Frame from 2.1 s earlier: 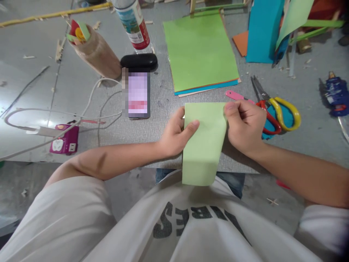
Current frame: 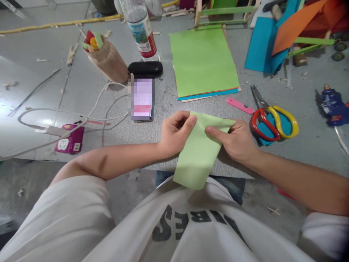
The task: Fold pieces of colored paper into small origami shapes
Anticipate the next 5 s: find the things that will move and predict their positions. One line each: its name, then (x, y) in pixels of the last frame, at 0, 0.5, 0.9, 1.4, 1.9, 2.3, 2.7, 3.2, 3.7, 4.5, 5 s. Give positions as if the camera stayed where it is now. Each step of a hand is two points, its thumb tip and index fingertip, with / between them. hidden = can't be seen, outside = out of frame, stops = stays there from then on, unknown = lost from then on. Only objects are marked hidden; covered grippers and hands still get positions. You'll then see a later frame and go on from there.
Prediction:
light green folded paper: (202, 148) (202, 145) (205, 147) (206, 145) (204, 142) (202, 139) (202, 138) (198, 136) (197, 131) (195, 133) (195, 127)
right hand: (199, 132)/(205, 129) (204, 125)/(210, 124) (205, 127)/(210, 123) (204, 125)/(210, 128) (236, 105)/(239, 131) (228, 109)/(232, 131) (224, 113)/(231, 132) (213, 113)/(220, 134) (205, 120)/(218, 136) (200, 127)/(210, 136) (203, 124)/(216, 135)

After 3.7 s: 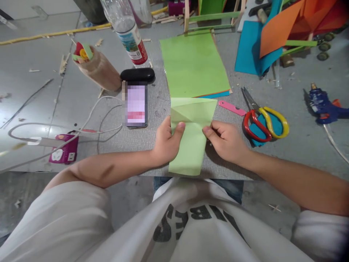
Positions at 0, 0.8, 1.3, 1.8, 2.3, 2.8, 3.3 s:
light green folded paper: (190, 135) (188, 138) (188, 132) (189, 123) (187, 116) (185, 113) (188, 116)
left hand: (185, 119)/(182, 121) (179, 108)/(180, 115) (175, 103)/(177, 110) (169, 100)/(171, 100) (182, 109)/(183, 108) (179, 109)/(179, 108) (183, 110)/(183, 109)
right hand: (196, 125)/(211, 140) (193, 132)/(203, 139) (196, 128)/(209, 139) (196, 122)/(208, 134) (195, 127)/(201, 125) (195, 125)/(199, 122) (195, 128)/(203, 123)

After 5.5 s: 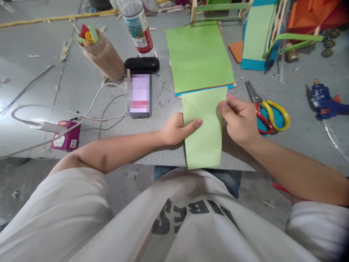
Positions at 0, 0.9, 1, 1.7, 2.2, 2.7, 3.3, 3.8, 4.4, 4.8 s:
light green folded paper: (203, 127) (189, 101) (188, 101) (191, 105) (205, 129) (206, 135) (199, 132) (226, 88) (199, 108) (202, 129)
left hand: (206, 123)/(200, 126) (186, 97)/(183, 103) (183, 96)/(181, 101) (188, 95)/(185, 102) (184, 97)/(189, 103) (199, 106)/(187, 118) (191, 100)/(187, 109) (197, 114)/(196, 117) (187, 102)/(182, 95) (197, 128)/(200, 104)

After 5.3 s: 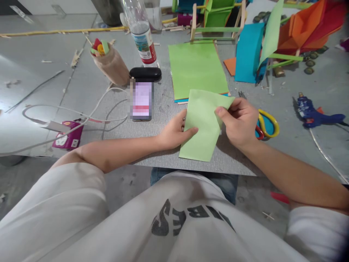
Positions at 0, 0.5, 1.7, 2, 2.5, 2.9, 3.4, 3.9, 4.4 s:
light green folded paper: (203, 124) (198, 145) (197, 150) (197, 151) (198, 148) (194, 141) (193, 140) (191, 136) (194, 128)
left hand: (201, 129)/(195, 119) (196, 115)/(194, 123) (204, 129)/(197, 133) (205, 130)/(198, 134) (201, 123)/(189, 132) unknown
right hand: (213, 107)/(221, 109) (196, 123)/(202, 122) (203, 129)/(193, 124) (196, 133)/(192, 127) (198, 125)/(204, 123) (203, 116)/(215, 122) (207, 112)/(217, 125) (194, 128)/(216, 133) (198, 121)/(210, 131)

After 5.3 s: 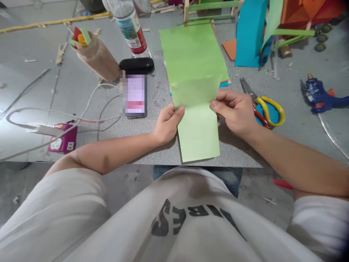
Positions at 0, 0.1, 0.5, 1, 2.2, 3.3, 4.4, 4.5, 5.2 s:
light green folded paper: (197, 118) (197, 119) (200, 131) (201, 124) (199, 112) (195, 126) (195, 137) (195, 132) (200, 132)
left hand: (188, 105)/(189, 108) (188, 105)/(188, 108) (187, 112)/(186, 114) (185, 112)/(186, 103) (192, 115)/(185, 106) (194, 153)/(206, 118) (196, 153)/(208, 124) (197, 148)/(208, 122) (197, 135)/(191, 137)
right hand: (203, 103)/(210, 106) (203, 103)/(211, 106) (210, 106)/(209, 104) (205, 104)/(209, 101) (202, 115)/(212, 104) (205, 133)/(205, 118) (203, 136)/(198, 134) (205, 131)/(201, 132) (206, 133)/(206, 132)

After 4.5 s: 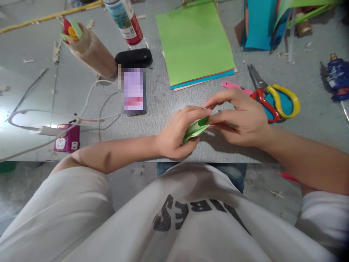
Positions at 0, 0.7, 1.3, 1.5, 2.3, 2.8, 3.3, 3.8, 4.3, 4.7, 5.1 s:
light green folded paper: (197, 128) (203, 128) (203, 130) (203, 130) (201, 123) (204, 132) (210, 130) (196, 131) (194, 131) (191, 130) (197, 138)
left hand: (199, 145)/(211, 116) (199, 132)/(192, 134) (198, 129)/(188, 135) (199, 130)/(187, 136) (191, 124)/(186, 138) (197, 132)/(186, 139) (205, 133)/(191, 132) (193, 123)/(191, 125) (196, 128)/(189, 126) (195, 126)/(190, 125) (199, 143)/(193, 134)
right hand: (208, 126)/(203, 128) (209, 129)/(209, 127) (210, 134)/(211, 130) (210, 132)/(211, 130) (211, 118)/(208, 124) (208, 138)/(207, 132) (207, 122)/(210, 115) (202, 117)/(198, 117) (203, 120)/(191, 118) (202, 126)/(194, 114) (201, 127)/(205, 128)

